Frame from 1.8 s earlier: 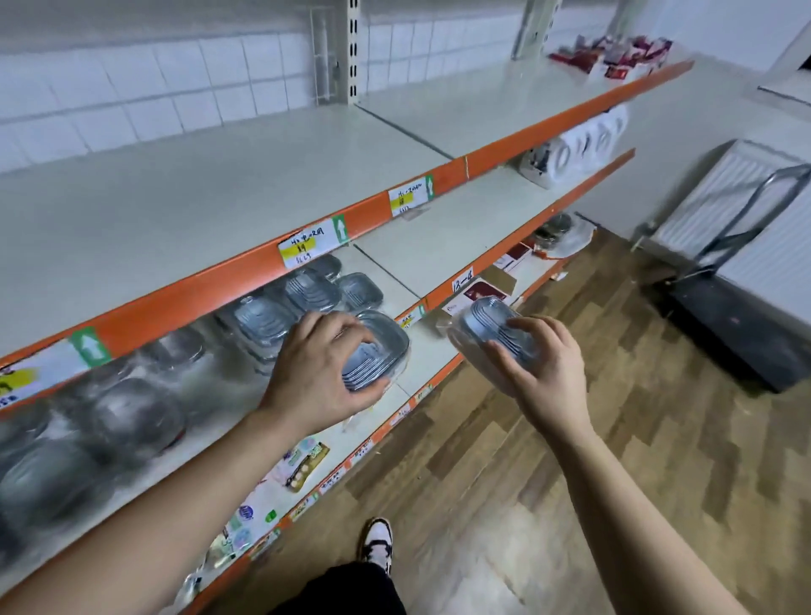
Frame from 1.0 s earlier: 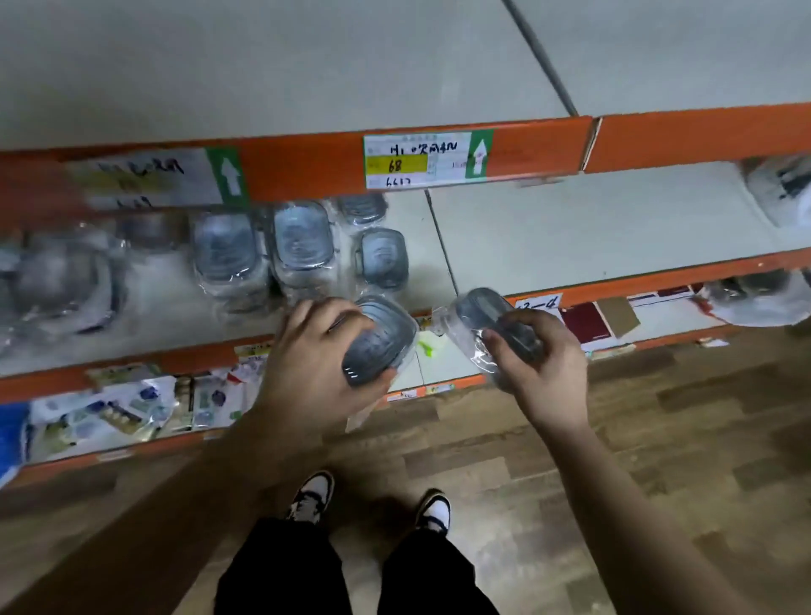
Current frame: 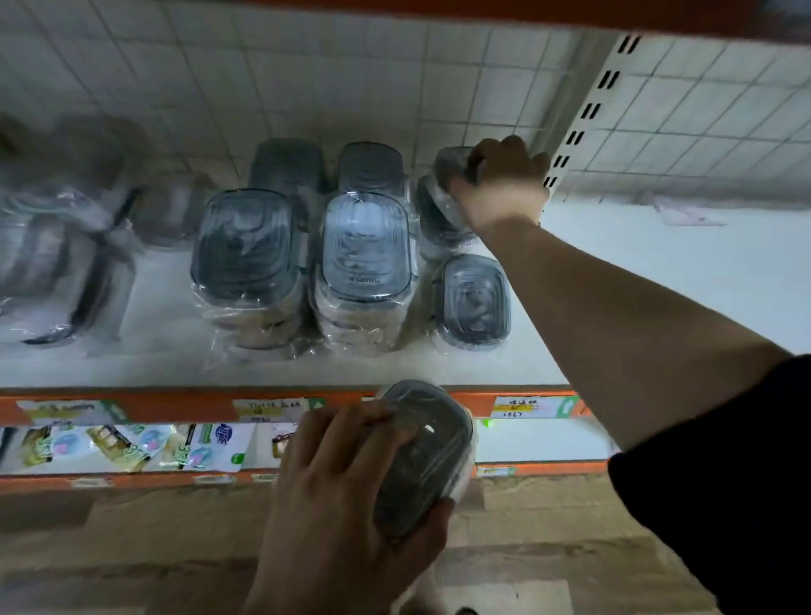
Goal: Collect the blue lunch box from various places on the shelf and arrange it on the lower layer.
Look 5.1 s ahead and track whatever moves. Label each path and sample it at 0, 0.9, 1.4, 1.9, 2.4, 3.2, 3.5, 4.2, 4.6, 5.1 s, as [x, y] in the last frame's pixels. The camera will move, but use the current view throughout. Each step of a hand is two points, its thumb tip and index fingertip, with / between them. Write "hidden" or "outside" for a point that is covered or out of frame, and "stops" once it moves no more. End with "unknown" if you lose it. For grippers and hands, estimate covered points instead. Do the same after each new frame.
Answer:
blue-lidded lunch box: [421, 457] [498, 297] [483, 277] stops
blue-lidded lunch box: [461, 181] [466, 200] [466, 200] [466, 200] [466, 200] hidden hidden hidden hidden hidden
left hand: [447, 503]/[419, 431] [546, 320]/[494, 300] [541, 300]/[491, 259] [212, 563]/[196, 504] unknown
right hand: [447, 158]/[471, 164] [572, 325]/[570, 322] [588, 328]/[572, 313] [465, 383]/[439, 337] unknown

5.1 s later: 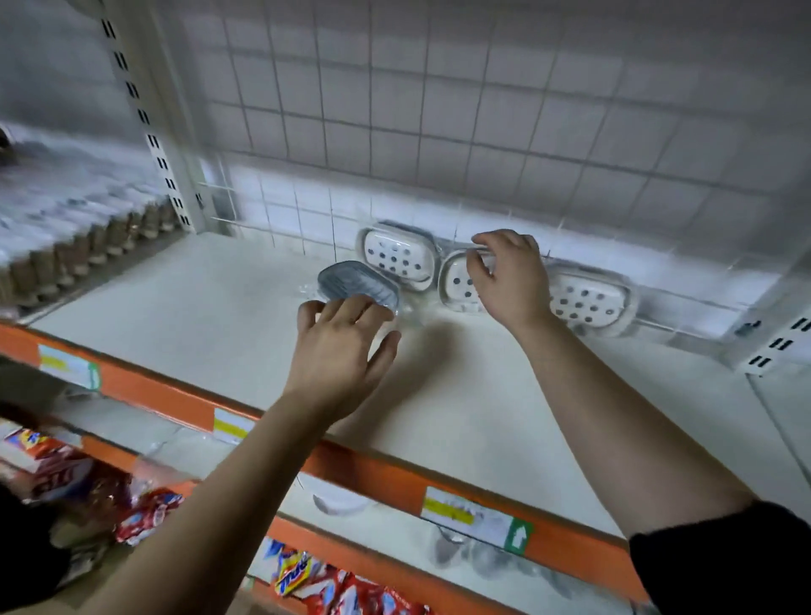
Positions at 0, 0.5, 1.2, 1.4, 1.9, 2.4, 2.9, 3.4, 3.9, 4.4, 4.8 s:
blue-lidded lunch box: [359, 289] [363, 292] [369, 300] [369, 305] [374, 319] [426, 353] outside hidden hidden hidden hidden
blue-lidded lunch box: [471, 280] [470, 288] [472, 314] [471, 320] [459, 330] [548, 390] outside hidden hidden hidden hidden
left hand: [391, 332]/[384, 325] [361, 294]/[365, 297] [345, 306]/[364, 286] [347, 320]/[356, 297] [348, 331]/[349, 307] [406, 379]/[423, 336] outside unknown
right hand: [473, 254]/[475, 243] [453, 271]/[478, 266] [472, 337]/[482, 312] [473, 337]/[486, 319] [456, 348]/[477, 332] [533, 414]/[581, 388] outside unknown

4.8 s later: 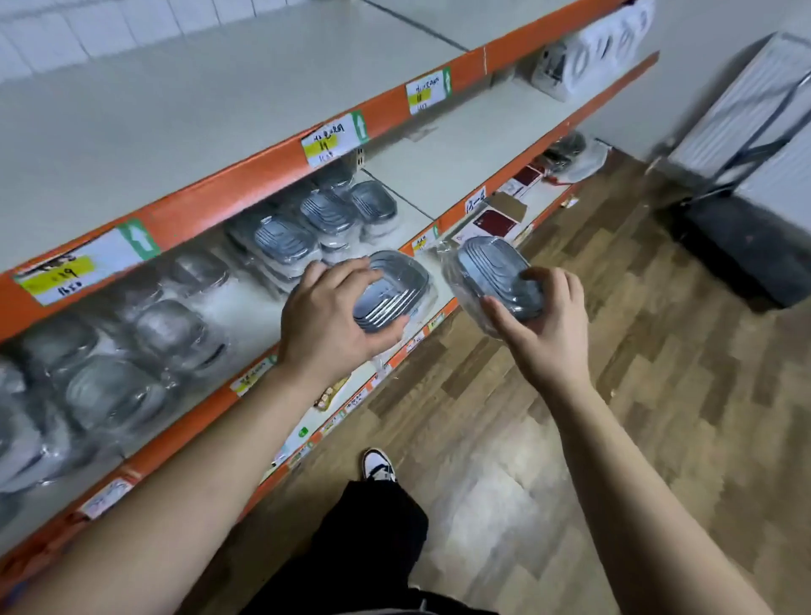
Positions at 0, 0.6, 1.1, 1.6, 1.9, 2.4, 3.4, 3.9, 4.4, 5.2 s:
blue-lidded lunch box: [392, 293] [387, 234] [399, 235] [397, 239] [406, 226] [387, 188] [372, 192] [372, 192] hidden hidden
blue-lidded lunch box: [497, 283] [430, 195] [373, 167] [332, 159] [343, 160] [343, 160] [343, 160] hidden hidden hidden
left hand: [400, 313]/[377, 280] [400, 243]/[372, 230] [414, 239]/[383, 236] [412, 241]/[382, 240] [420, 228]/[390, 228] [405, 185]/[380, 193] [385, 237]/[370, 247] [113, 478]/[98, 488] unknown
right hand: [487, 300]/[518, 280] [429, 214]/[441, 200] [369, 174]/[378, 165] [317, 160]/[327, 154] [347, 155]/[344, 167] [417, 191]/[408, 191] [409, 212]/[394, 214] [163, 383]/[143, 381] unknown

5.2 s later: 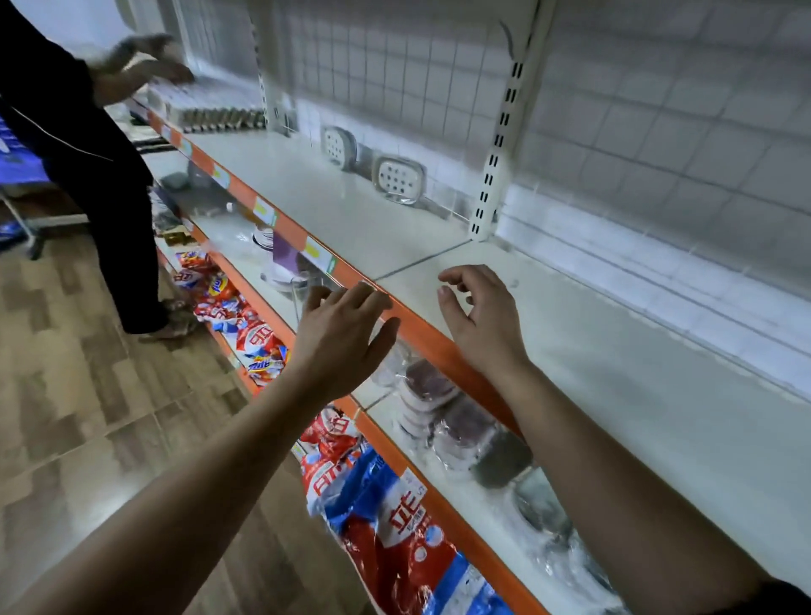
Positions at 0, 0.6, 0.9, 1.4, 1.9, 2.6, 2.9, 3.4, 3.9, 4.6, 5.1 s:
blue-lidded lunch box: [338, 147] [338, 147] [338, 147] [338, 147] [338, 147] [340, 153] [332, 152] [318, 166] [326, 189] [337, 277] [338, 381]
purple-lidded lunch box: [399, 179] [399, 179] [399, 179] [393, 178] [391, 199] [382, 197] [380, 196] [373, 198] [356, 210] [364, 364] [416, 436]
left hand: [394, 317]/[382, 314] [288, 207]/[292, 211] [297, 176]/[302, 181] [311, 159]/[320, 168] [308, 153]/[319, 161] [340, 131]/[343, 137] [334, 137]/[335, 135] [293, 158]/[323, 161] [299, 182]/[338, 183] [300, 285]/[337, 265] [310, 389]/[338, 365]
right hand: [444, 288]/[440, 282] [348, 197]/[354, 198] [366, 164]/[372, 167] [377, 149]/[388, 167] [369, 199]/[379, 192] [363, 188]/[379, 192] [361, 187]/[381, 193] [355, 195]/[371, 195] [336, 211]/[355, 202] [329, 362]/[375, 373] [401, 430]/[429, 444]

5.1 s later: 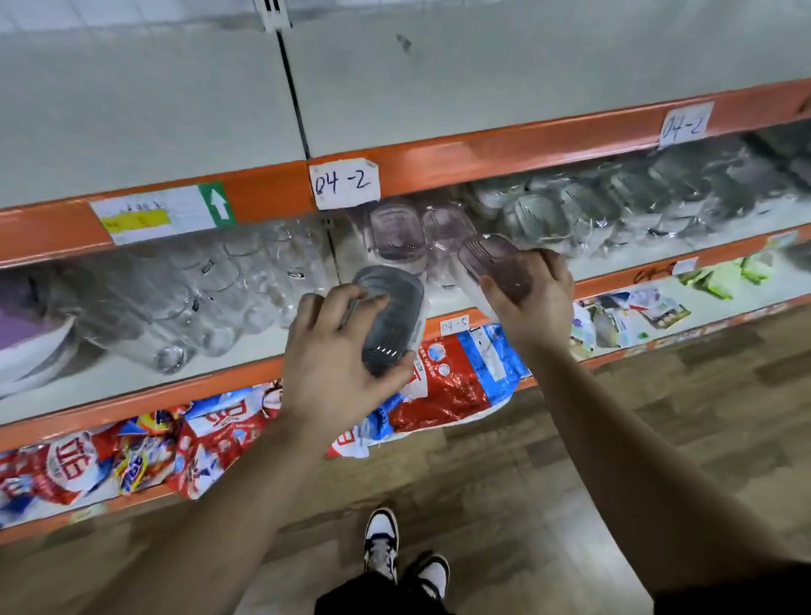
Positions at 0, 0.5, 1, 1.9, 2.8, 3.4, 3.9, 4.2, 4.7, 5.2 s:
blue-lidded lunch box: [388, 318] [412, 334] [435, 328] outside outside outside outside stops
purple-lidded lunch box: [493, 270] [452, 218] stops
left hand: [405, 351]/[377, 304] [425, 356]/[403, 322] [447, 351]/[429, 315] outside outside outside outside outside outside outside
right hand: [485, 279]/[508, 263] [445, 214]/[462, 203] [472, 219]/[471, 223] outside outside outside outside outside outside outside

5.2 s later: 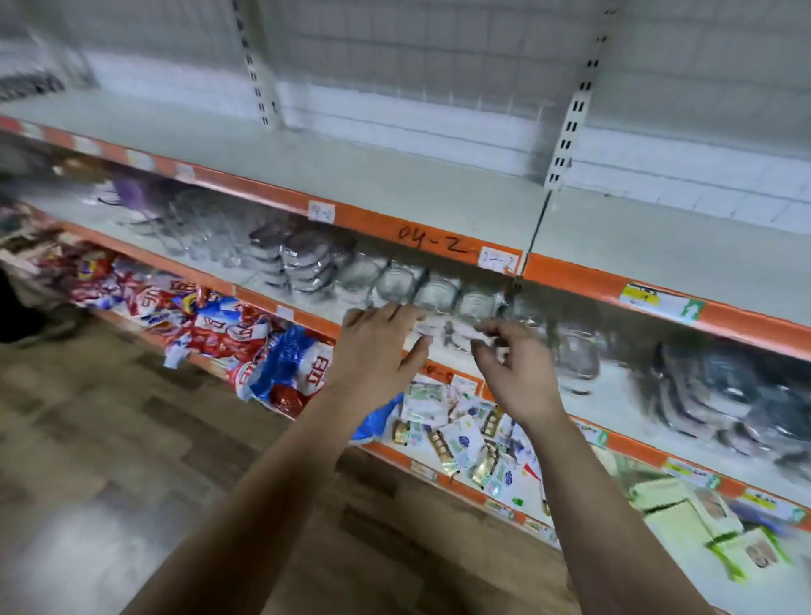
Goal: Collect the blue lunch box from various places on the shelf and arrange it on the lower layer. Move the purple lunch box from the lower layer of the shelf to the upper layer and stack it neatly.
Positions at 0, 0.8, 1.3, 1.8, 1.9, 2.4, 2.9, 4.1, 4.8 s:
purple-lidded lunch box: hidden [303, 246] [303, 246] [304, 243] [306, 243] [300, 246] [268, 263] [287, 160] [292, 158]
purple-lidded lunch box: hidden [267, 238] [267, 238] [267, 234] [268, 234] [261, 238] [221, 247] [250, 141] [288, 129]
left hand: [425, 335]/[416, 320] [216, 280]/[219, 268] [232, 266]/[238, 261] [266, 247]/[269, 242] [271, 249]/[266, 242] [259, 250]/[253, 246] [213, 263]/[209, 253] [241, 146]/[248, 131] [280, 131]/[286, 118]
right hand: [475, 340]/[473, 329] [258, 277]/[267, 272] [269, 265]/[284, 264] [281, 246]/[300, 245] [283, 246]/[304, 244] [281, 251]/[296, 253] [246, 270]/[266, 266] [276, 148]/[287, 153] [277, 148]/[290, 141]

